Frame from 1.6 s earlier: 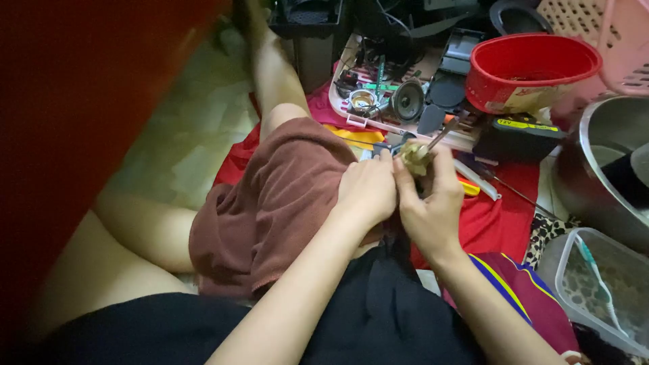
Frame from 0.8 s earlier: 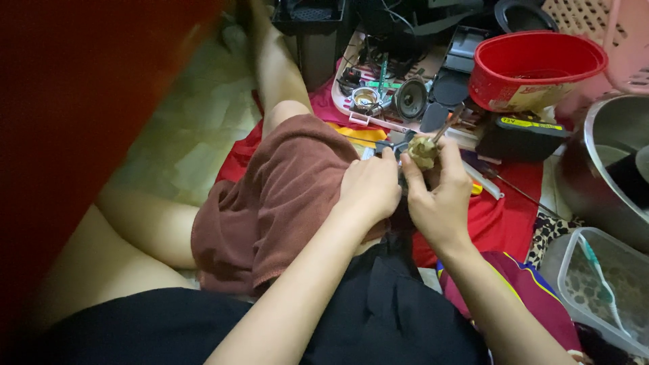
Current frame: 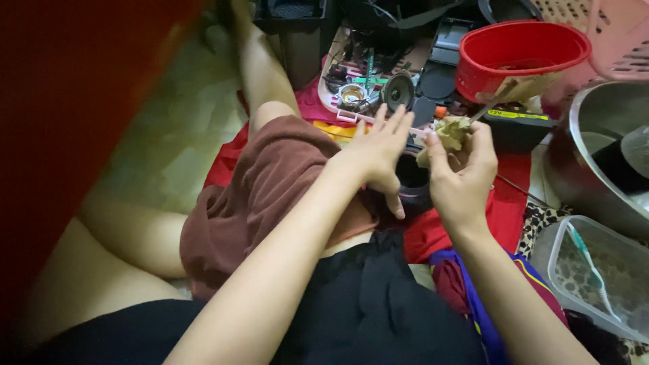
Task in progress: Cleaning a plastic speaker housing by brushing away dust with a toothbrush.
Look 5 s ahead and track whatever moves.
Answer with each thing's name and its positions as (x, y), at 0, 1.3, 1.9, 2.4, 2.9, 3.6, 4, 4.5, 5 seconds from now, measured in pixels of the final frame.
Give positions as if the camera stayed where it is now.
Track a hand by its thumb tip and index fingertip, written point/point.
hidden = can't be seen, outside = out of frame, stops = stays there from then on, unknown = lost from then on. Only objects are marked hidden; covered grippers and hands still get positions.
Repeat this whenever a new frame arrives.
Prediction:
black octagonal speaker housing: (411, 185) (368, 123) stops
metal tool with wadded yellowish cloth: (453, 132) (409, 119) (396, 110) (386, 118) (396, 115) (388, 112) (384, 121) (383, 122) (393, 119)
left hand: (392, 194)/(409, 113) (374, 145)/(342, 98) (379, 155)/(344, 100) (373, 145)/(342, 103) (373, 151)/(343, 104) (375, 153)/(342, 104) (375, 156)/(341, 104) (373, 149)/(342, 102) (377, 156)/(342, 103)
right hand: (429, 132)/(450, 120) (380, 115)/(396, 96) (369, 108)/(379, 89) (364, 121)/(370, 104) (374, 118)/(380, 99) (367, 117)/(372, 98) (366, 123)/(369, 107) (369, 126)/(368, 108) (373, 123)/(379, 105)

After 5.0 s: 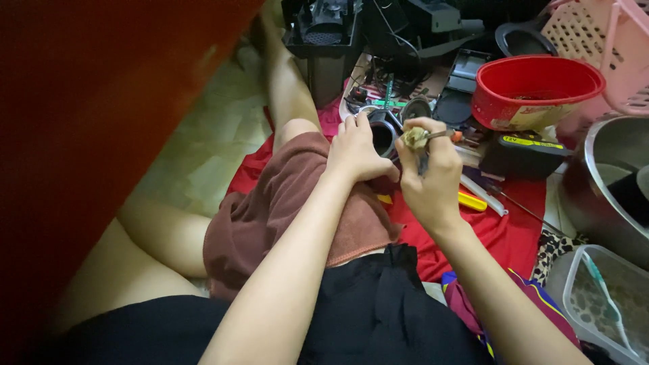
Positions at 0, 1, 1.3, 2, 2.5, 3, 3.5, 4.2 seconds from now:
metal tool with wadded yellowish cloth: (417, 138) (411, 152) (409, 132) (423, 145) (407, 153) (412, 150) (395, 183) (401, 86)
right hand: (397, 141)/(404, 125) (393, 148)/(398, 133) (390, 136)/(396, 123) (403, 143)/(414, 128) (399, 151)/(394, 136) (394, 145)/(401, 134) (386, 173)/(388, 156) (381, 87)/(395, 86)

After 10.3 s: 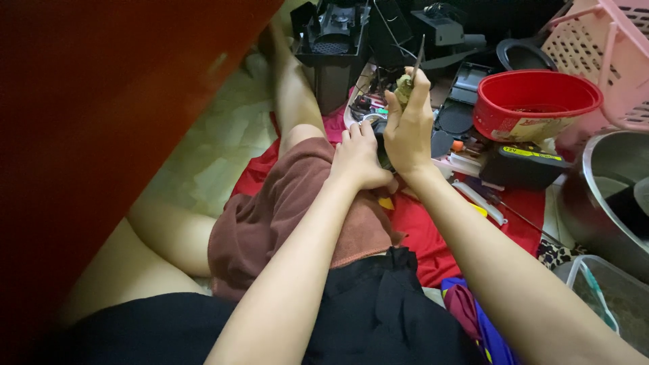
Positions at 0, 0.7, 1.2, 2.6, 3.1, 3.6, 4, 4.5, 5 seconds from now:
black octagonal speaker housing: (382, 149) (383, 149) (383, 148) (384, 150) (398, 158) (395, 153) (361, 110) (292, 74) (235, 96)
metal tool with wadded yellowish cloth: (406, 86) (404, 87) (406, 87) (399, 86) (469, 175) hidden hidden hidden hidden
brown towel: (290, 219) (290, 219) (290, 219) (290, 219) (290, 219) (290, 219) (290, 219) (382, 214) (521, 251)
left hand: (390, 182)/(368, 133) (392, 186)/(367, 128) (392, 186)/(366, 127) (389, 179)/(371, 132) (394, 185)/(369, 129) (399, 184)/(368, 128) (376, 138)/(304, 89) (313, 99)/(226, 66) (274, 115)/(172, 77)
right hand: (391, 90)/(409, 65) (390, 98)/(408, 69) (392, 97)/(409, 69) (384, 95)/(397, 72) (456, 183)/(470, 176) (456, 163)/(483, 151) (419, 148)/(422, 151) (284, 195)/(294, 195) (343, 275)/(355, 270)

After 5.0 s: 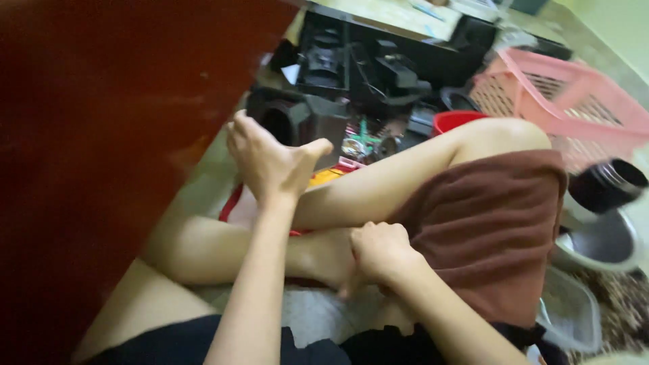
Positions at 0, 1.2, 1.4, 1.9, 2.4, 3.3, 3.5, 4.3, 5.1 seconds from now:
black octagonal speaker housing: (297, 127) (340, 153) (344, 154) (320, 143) (301, 151) (282, 150) (282, 147) (291, 138) (325, 29)
long black speaker panel with round grilles: (324, 56) (324, 56) (324, 56) (324, 56) (324, 56) (324, 56) (324, 56) (366, 43) (424, 61)
brown towel: (477, 235) (462, 255) (440, 250) (452, 256) (411, 259) (371, 262) stops
left hand: (325, 142)/(248, 109) (354, 178)/(290, 124) (364, 179)/(293, 122) (344, 163)/(271, 110) (319, 178)/(261, 126) (298, 186)/(260, 140) (295, 186)/(261, 138) (299, 186)/(262, 139) (340, 58)/(297, 33)
right hand: (355, 264)/(363, 260) (410, 198)/(402, 193) (408, 192)/(400, 186) (368, 221)/(365, 223) (326, 205)/(323, 208) (347, 119)/(334, 140) (335, 78)/(323, 108) (388, 140)/(380, 137) (432, 146)/(422, 145)

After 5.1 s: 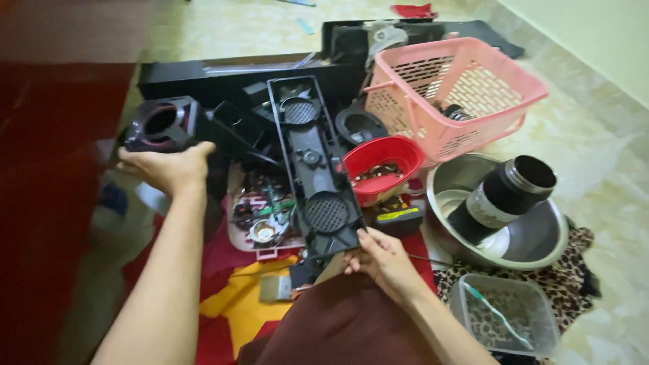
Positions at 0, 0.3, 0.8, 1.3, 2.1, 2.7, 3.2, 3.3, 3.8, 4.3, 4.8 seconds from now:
black octagonal speaker housing: (167, 132) (152, 117) (144, 115) (155, 119) (134, 136) hidden hidden hidden hidden hidden hidden
long black speaker panel with round grilles: (311, 158) (316, 155) (317, 161) (317, 164) (296, 169) (205, 243) (224, 236) (215, 233) (202, 230) (203, 237) (204, 240)
small black plate with round speaker part: (305, 272) (305, 272) (305, 272) (305, 272) (305, 272) (305, 272) (305, 272) (305, 272) (297, 270) (271, 252) (287, 230)
left hand: (209, 147)/(129, 147) (185, 117)/(108, 135) (180, 117)/(118, 136) (199, 141)/(125, 147) (278, 237)/(253, 230) outside outside outside outside outside outside
right hand: (360, 232)/(348, 228) (360, 227)/(346, 232) (361, 231)/(349, 236) (360, 234)/(347, 237) (332, 264)/(321, 264) outside/(245, 360) (281, 271)/(295, 265) (281, 277)/(298, 267) (296, 263)/(310, 260) (263, 206)/(266, 221) (275, 209)/(279, 225)

